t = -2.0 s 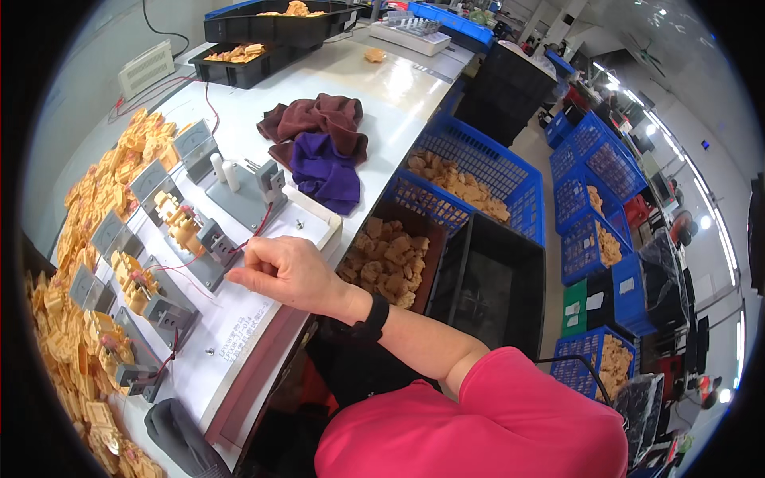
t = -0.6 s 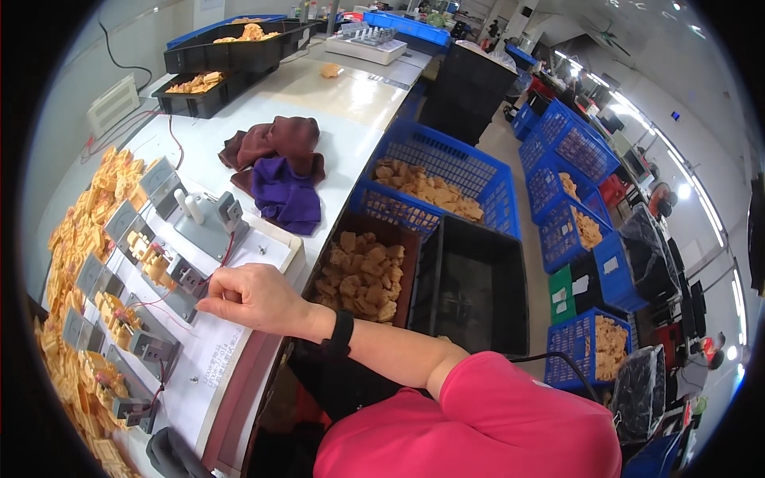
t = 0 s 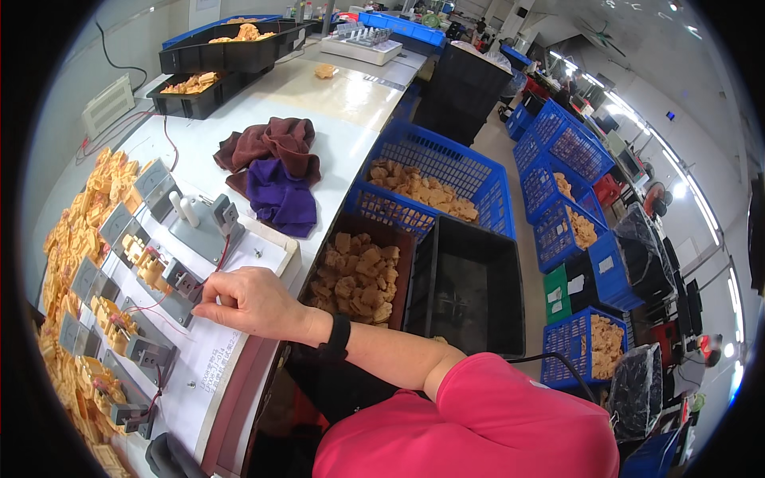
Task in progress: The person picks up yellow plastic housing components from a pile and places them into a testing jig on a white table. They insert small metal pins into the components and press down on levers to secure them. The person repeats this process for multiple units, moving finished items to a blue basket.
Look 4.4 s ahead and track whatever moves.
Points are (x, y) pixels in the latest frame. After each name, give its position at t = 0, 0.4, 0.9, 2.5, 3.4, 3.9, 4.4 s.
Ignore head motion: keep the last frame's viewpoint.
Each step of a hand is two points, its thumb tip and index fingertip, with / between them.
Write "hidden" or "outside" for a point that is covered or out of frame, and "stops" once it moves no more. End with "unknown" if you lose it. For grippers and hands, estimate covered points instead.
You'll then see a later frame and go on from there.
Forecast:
left hand: (170, 436)/(165, 437) (171, 441)/(169, 441) (179, 442)/(175, 439) (185, 433)/(177, 433) (191, 439)/(181, 435) (160, 444)/(139, 430) (89, 348)/(85, 349)
right hand: (201, 313)/(217, 303) (204, 314)/(219, 306) (209, 310)/(220, 303) (227, 286)/(239, 286) (225, 291)/(235, 290) (200, 415)/(183, 396) (162, 448)/(127, 414)

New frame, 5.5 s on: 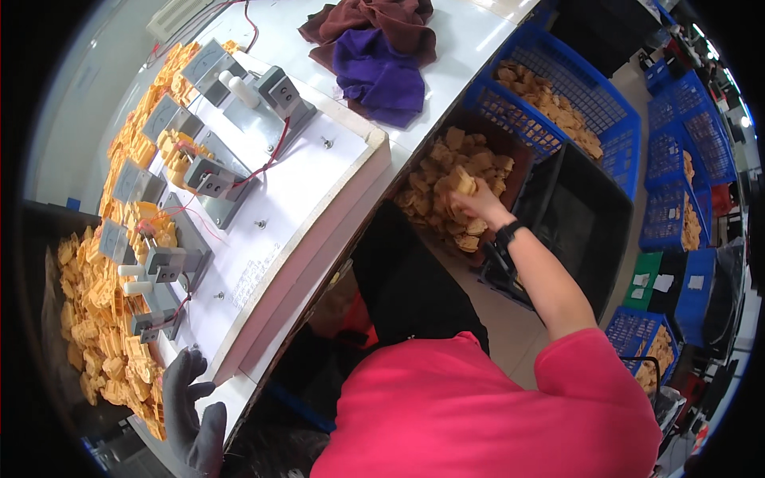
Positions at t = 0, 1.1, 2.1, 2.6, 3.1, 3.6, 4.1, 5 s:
left hand: (215, 407)/(179, 349) (205, 352)/(179, 329) (205, 351)/(178, 329) unknown
right hand: (453, 195)/(464, 187) (236, 289)/(234, 283) (240, 289)/(230, 281) (239, 289)/(229, 281) (242, 290)/(233, 283) (242, 292)/(236, 285) (245, 294)/(235, 285) (272, 245)/(263, 246)

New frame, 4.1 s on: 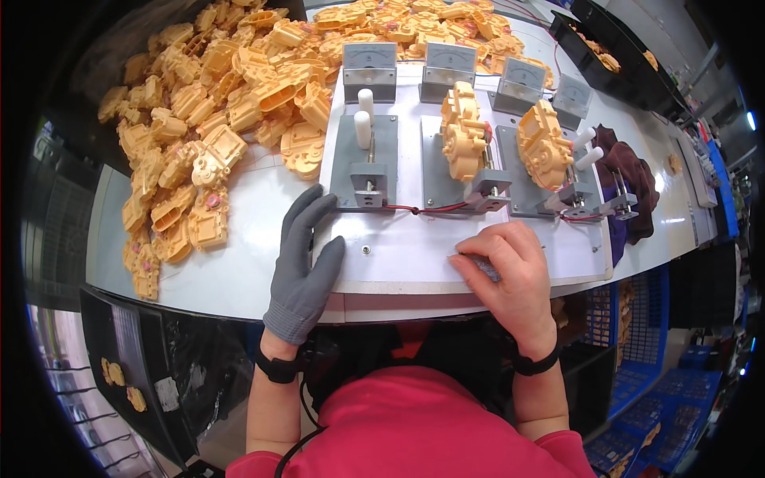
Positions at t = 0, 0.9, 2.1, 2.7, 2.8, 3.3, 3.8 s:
left hand: (337, 245)/(331, 197) (365, 248)/(355, 197) (365, 244)/(355, 192) (368, 246)/(358, 193) (365, 246)/(354, 195) (335, 251)/(331, 199) (300, 200)/(299, 138)
right hand: (458, 259)/(470, 250) (503, 251)/(501, 246) (499, 244)/(499, 241) (503, 248)/(503, 245) (501, 250)/(502, 247) (462, 258)/(470, 249) (464, 247)/(487, 214)

